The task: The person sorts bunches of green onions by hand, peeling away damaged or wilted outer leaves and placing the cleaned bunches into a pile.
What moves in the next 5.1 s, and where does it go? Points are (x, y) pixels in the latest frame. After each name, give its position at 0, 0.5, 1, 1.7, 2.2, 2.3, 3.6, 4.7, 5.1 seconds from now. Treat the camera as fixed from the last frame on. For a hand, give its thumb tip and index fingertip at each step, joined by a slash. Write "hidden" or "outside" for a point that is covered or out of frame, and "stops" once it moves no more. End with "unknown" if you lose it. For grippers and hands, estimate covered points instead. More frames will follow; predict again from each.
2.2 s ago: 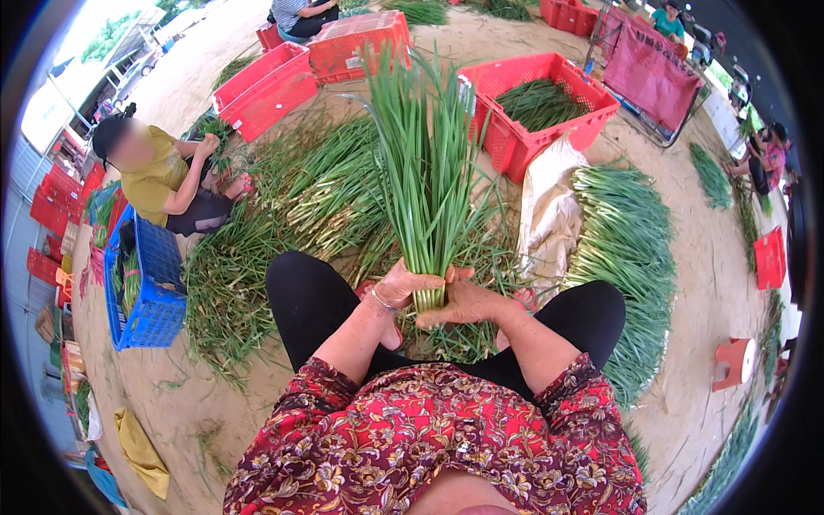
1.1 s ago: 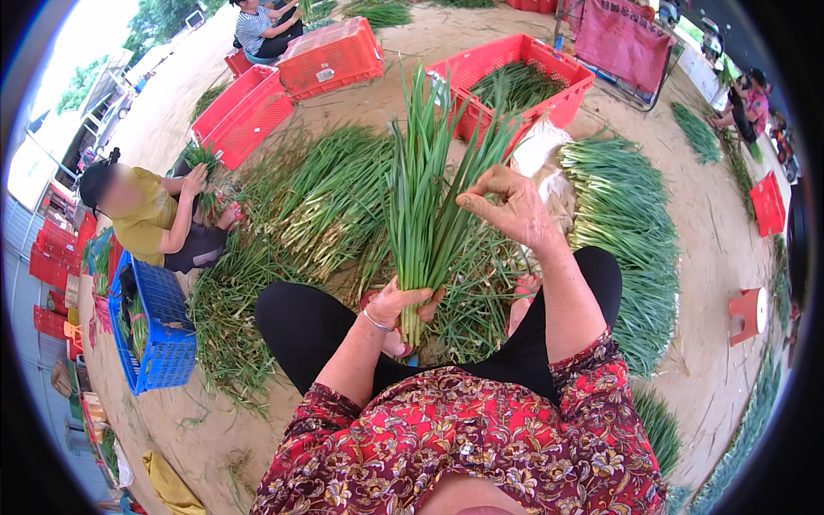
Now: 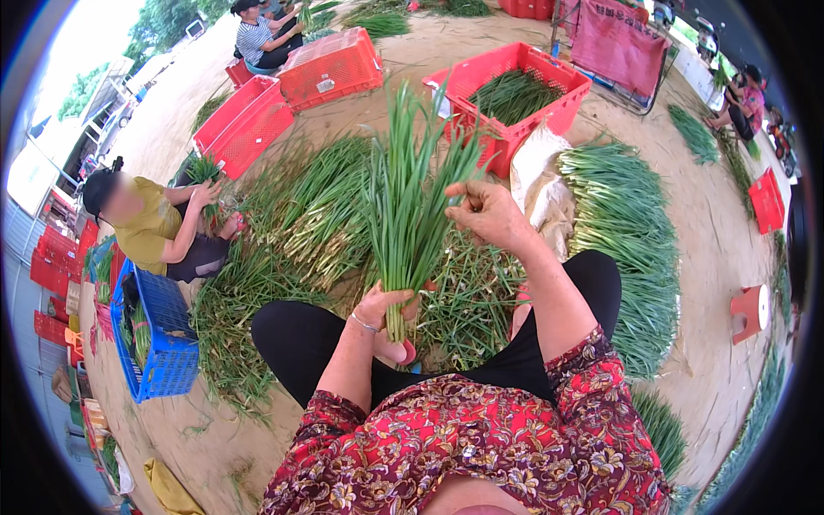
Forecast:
bunch of green onions: (409, 223) (422, 234) (391, 219) (410, 210) (442, 220) (442, 222) (441, 221) (455, 234) (438, 237)
left hand: (409, 294)/(424, 275) (412, 290)/(429, 274) (402, 277)/(420, 260) (415, 289)/(428, 270) (427, 309)/(441, 288) (427, 311)/(441, 290) (440, 289)/(436, 273) stops
right hand: (451, 214)/(452, 202) (491, 194)/(490, 194) (454, 278)/(456, 276) (457, 236)/(460, 239) (523, 174)/(520, 172) (527, 172)/(523, 171) (446, 267)/(452, 272) (452, 234)/(461, 236) (486, 209)/(491, 207)

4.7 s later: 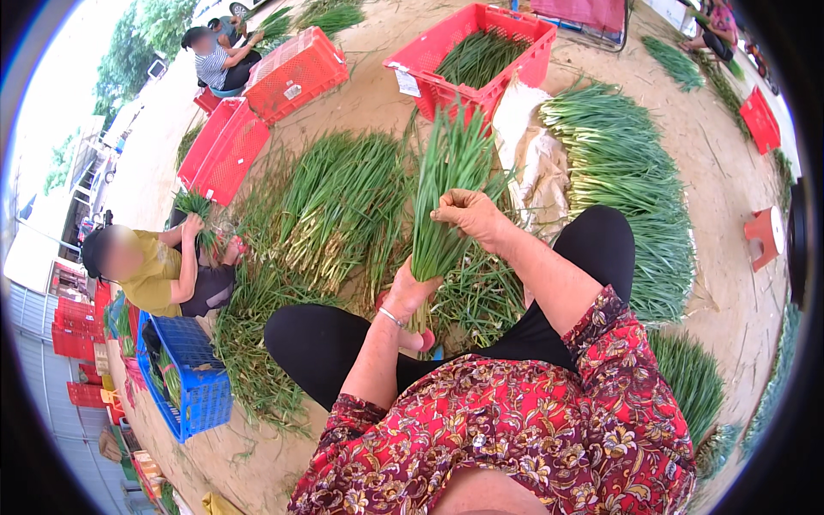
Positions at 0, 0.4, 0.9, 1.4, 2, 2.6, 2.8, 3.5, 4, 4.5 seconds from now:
bunch of green onions: (440, 212) (424, 219) (428, 209) (352, 199) (356, 206) (355, 251) (357, 255) (355, 253) (352, 255) (362, 247)
left hand: (443, 277)/(437, 259) (437, 275)/(432, 260) (427, 277)/(414, 252) (287, 237)/(319, 201) (244, 257)/(264, 221) (252, 314)/(231, 291) (255, 319)/(234, 296) (265, 327)/(243, 302) (262, 327)/(244, 302) (265, 329)/(263, 297)
right hand: (436, 214)/(445, 213) (465, 180)/(471, 177) (415, 230)/(432, 205) (502, 145)/(507, 144) (487, 137)/(479, 142) (468, 149)/(463, 146) (471, 152)/(460, 146) (474, 167)/(455, 158) (462, 172)/(459, 168) (470, 154)/(472, 156)

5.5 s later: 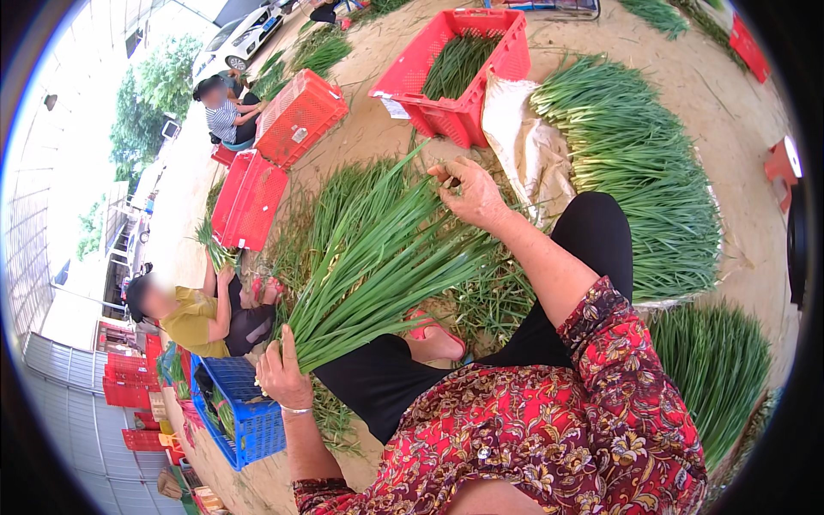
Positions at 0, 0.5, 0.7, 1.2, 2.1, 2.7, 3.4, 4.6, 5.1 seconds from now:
bunch of green onions: (371, 274) (372, 278) (376, 280) (374, 280) (386, 302) (386, 304) (385, 307) (330, 241) (439, 213)
left hand: (304, 349)/(284, 326) (301, 352)/(285, 327) (300, 353)/(287, 328) (301, 352)/(289, 331) (300, 361)/(302, 334) (300, 360)/(303, 334) (308, 362)/(296, 339) (352, 283)/(340, 267) (459, 284)/(439, 253)
right hand: (442, 187)/(438, 175) (438, 195)/(434, 183) (443, 189)/(441, 181) (466, 161)/(459, 163) (429, 206)/(418, 201) (437, 205)/(436, 200) (436, 204)/(430, 195) (421, 270)/(440, 264) (441, 200)/(430, 206)

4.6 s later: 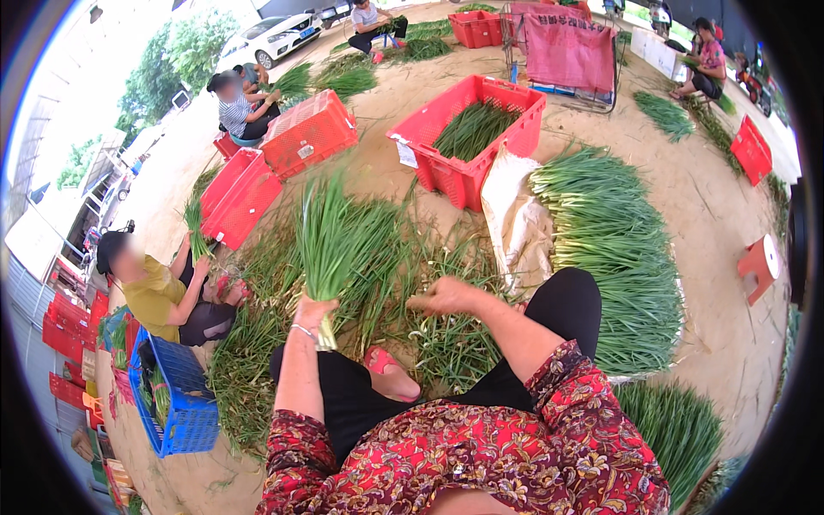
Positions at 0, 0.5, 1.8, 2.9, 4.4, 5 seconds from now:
bunch of green onions: (327, 257) (439, 258) (402, 305) (398, 304) (409, 293) (419, 301)
left hand: (337, 302)/(328, 285) (443, 325)/(428, 294) (419, 312)/(416, 286) (414, 310)/(412, 280) (425, 323)/(435, 293) (430, 333)/(444, 304)
right hand: (411, 305)/(425, 306) (446, 247)/(432, 251) (406, 341)/(437, 320) (420, 278)/(419, 285) (460, 233)/(454, 226) (491, 190)/(482, 198)

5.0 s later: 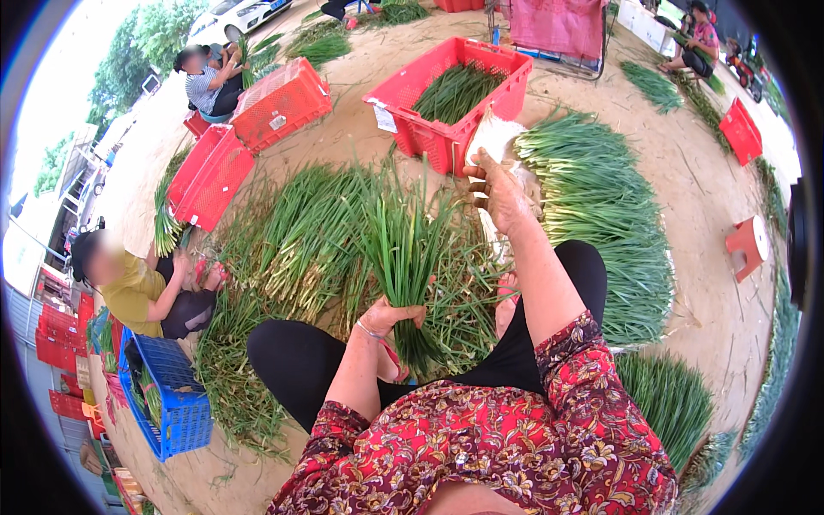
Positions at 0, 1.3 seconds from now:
right hand: (480, 154)/(469, 163) (416, 236)/(420, 223)

